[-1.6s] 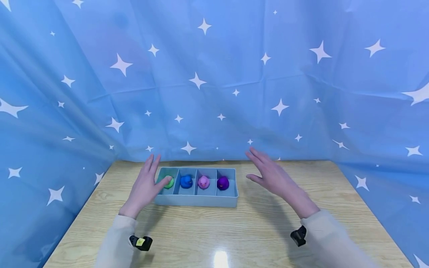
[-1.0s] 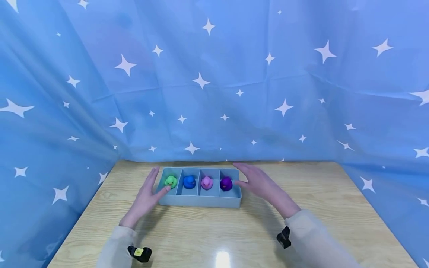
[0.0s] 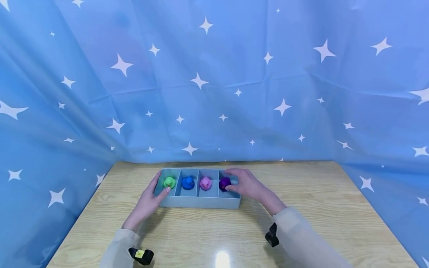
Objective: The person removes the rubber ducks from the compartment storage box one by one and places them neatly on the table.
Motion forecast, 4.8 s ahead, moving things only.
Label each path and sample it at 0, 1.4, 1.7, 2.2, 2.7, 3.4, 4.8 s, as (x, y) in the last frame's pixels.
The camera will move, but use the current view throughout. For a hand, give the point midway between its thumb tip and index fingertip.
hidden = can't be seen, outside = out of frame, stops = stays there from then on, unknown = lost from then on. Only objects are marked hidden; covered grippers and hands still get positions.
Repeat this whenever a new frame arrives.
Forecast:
purple rubber duck: (225, 184) (225, 184) (225, 184) (224, 186) (225, 186) (225, 185) (237, 173)
right hand: (230, 180) (229, 183) (228, 184) (228, 185) (227, 186) (227, 185) (242, 173)

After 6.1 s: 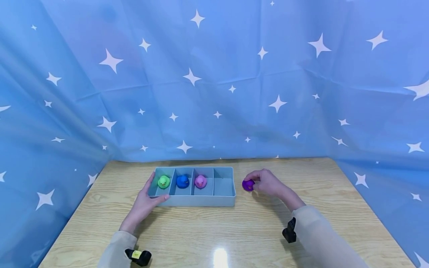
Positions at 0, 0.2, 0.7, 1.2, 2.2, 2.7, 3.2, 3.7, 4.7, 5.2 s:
right hand: (255, 185) (254, 185) (253, 181) (237, 167) (204, 174) (202, 179) (202, 181) stops

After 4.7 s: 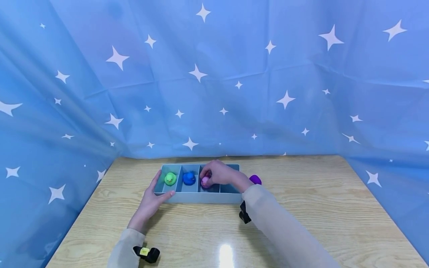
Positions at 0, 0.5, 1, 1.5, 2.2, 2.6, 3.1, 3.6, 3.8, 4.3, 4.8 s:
pink rubber duck: (206, 182) (205, 180) (205, 180) (209, 175) (227, 175) (244, 174) (261, 177) (272, 180) (274, 182) stops
right hand: (208, 182) (207, 180) (207, 178) (212, 174) (230, 172) (248, 173) (267, 176) (278, 180) (280, 181) stops

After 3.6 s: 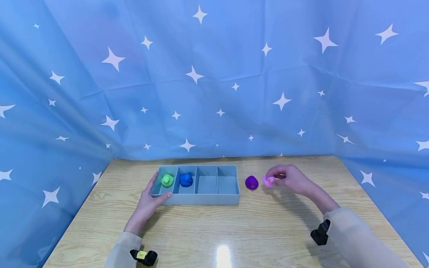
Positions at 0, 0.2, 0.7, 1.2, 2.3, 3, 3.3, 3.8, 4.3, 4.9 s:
right hand: (275, 181) (277, 182) (277, 184) (277, 184) (268, 173) (216, 167) (200, 171) (190, 175) stops

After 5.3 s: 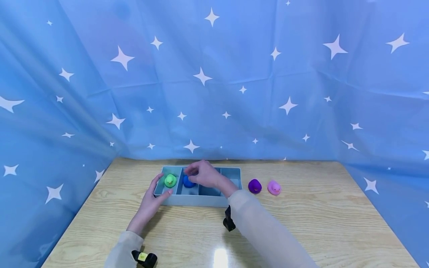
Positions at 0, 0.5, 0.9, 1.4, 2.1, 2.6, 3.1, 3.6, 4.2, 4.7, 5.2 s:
blue rubber duck: (188, 181) (189, 182) (189, 182) (189, 181) (189, 185) (188, 186) (187, 184) (189, 178) (207, 173) (234, 171) (262, 170)
right hand: (191, 176) (192, 179) (193, 179) (195, 178) (191, 184) (190, 185) (189, 183) (192, 178) (210, 172) (239, 170) (269, 170)

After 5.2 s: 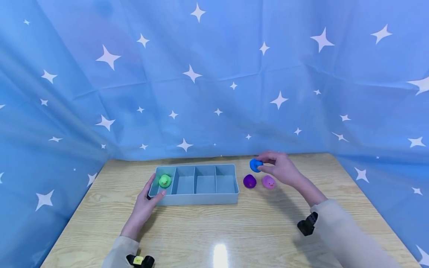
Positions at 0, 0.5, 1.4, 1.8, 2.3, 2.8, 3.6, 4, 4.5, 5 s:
blue rubber duck: (256, 165) (275, 167) (286, 181) stops
right hand: (262, 164) (282, 166) (293, 181) (293, 181) (293, 180) (291, 180) (270, 166) (251, 163) (214, 167) (193, 171)

